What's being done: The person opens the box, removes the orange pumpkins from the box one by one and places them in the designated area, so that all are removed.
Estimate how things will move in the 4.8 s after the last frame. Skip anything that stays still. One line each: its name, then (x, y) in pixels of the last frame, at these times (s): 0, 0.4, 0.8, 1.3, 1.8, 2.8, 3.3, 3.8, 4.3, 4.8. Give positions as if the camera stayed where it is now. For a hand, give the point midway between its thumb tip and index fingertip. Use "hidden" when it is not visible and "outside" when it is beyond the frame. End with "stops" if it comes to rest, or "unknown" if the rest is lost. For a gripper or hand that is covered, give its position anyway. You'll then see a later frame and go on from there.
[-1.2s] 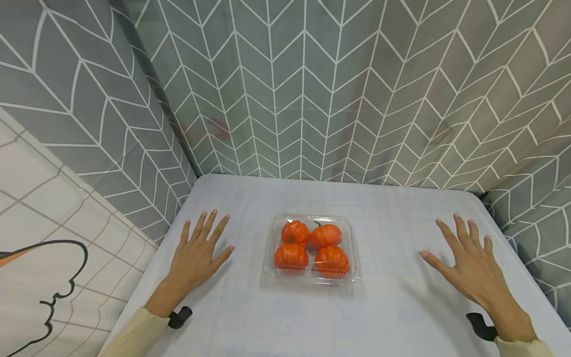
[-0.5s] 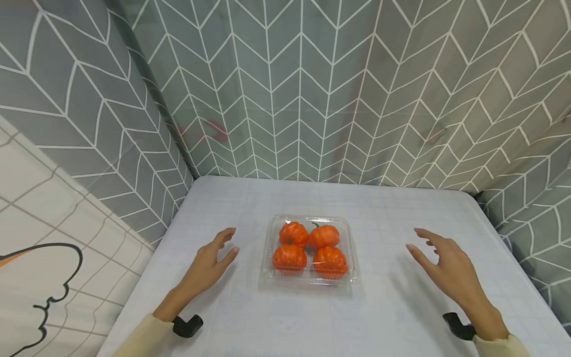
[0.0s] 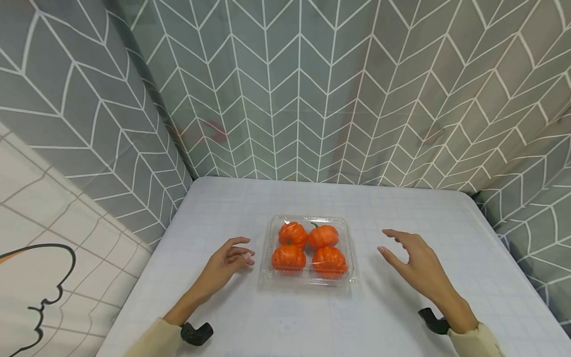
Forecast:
left hand: (245, 251) (255, 253) (260, 260) (264, 264) stops
right hand: (382, 243) (358, 245) (335, 250) (308, 261) (284, 268) (276, 265) (276, 263) (276, 263) (281, 265) (302, 264)

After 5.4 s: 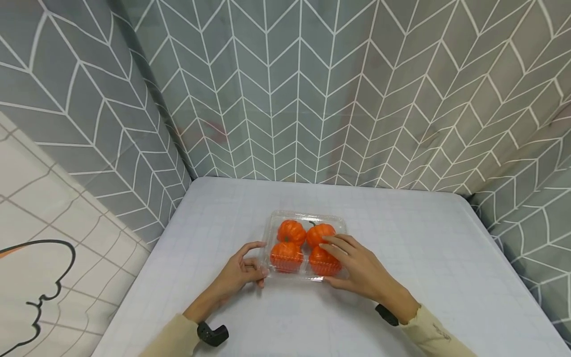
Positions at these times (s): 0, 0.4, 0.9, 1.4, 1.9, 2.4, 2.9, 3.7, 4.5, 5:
clear plastic clamshell box: (306, 247) (306, 247) (306, 245) (307, 243) (307, 244) (307, 243) (307, 241) (307, 237) (306, 233) (307, 231)
right hand: (321, 266) (331, 266) (330, 265) (335, 254) (338, 251) (346, 230) (351, 214) (351, 196) (348, 185) (345, 187)

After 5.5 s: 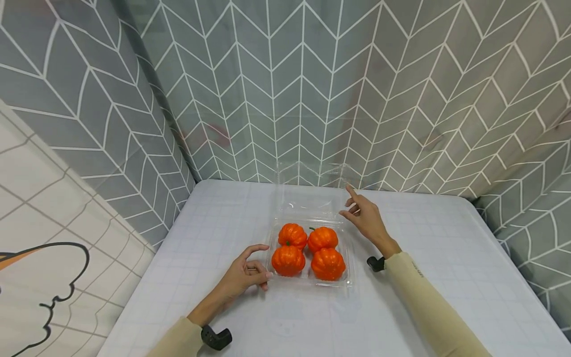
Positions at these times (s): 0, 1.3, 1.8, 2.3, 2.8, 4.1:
right hand: (343, 201) (339, 211) (340, 210) (335, 217) (324, 238) (311, 265)

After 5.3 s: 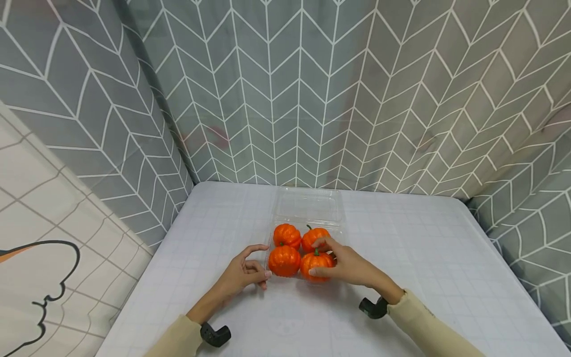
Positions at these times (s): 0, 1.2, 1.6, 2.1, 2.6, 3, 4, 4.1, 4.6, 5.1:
small orange pumpkin: (317, 266) (333, 245) (339, 240) (347, 232) (355, 226) (361, 225) (372, 220) stops
right hand: (311, 263) (330, 247) (335, 242) (345, 233) (354, 228) (360, 225) (372, 219) (372, 219) (375, 216) (375, 214)

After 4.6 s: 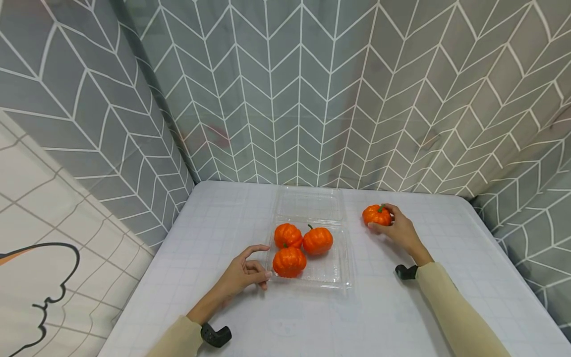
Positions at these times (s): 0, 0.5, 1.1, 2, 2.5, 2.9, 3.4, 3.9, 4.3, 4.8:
right hand: (378, 216) (377, 213) (377, 209) (357, 210) (337, 219) (325, 227) (317, 234) (311, 244) stops

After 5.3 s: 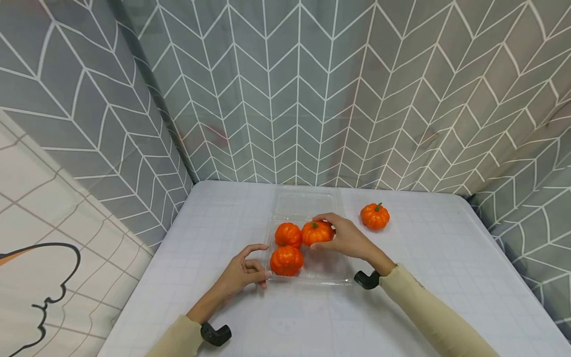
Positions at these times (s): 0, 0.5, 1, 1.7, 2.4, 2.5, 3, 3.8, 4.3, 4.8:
small orange pumpkin: (317, 234) (323, 229) (331, 225) (346, 221) (364, 222) (368, 221) (388, 221) (405, 218) stops
right hand: (312, 235) (319, 230) (326, 226) (342, 221) (361, 222) (365, 221) (385, 219) (405, 217) stops

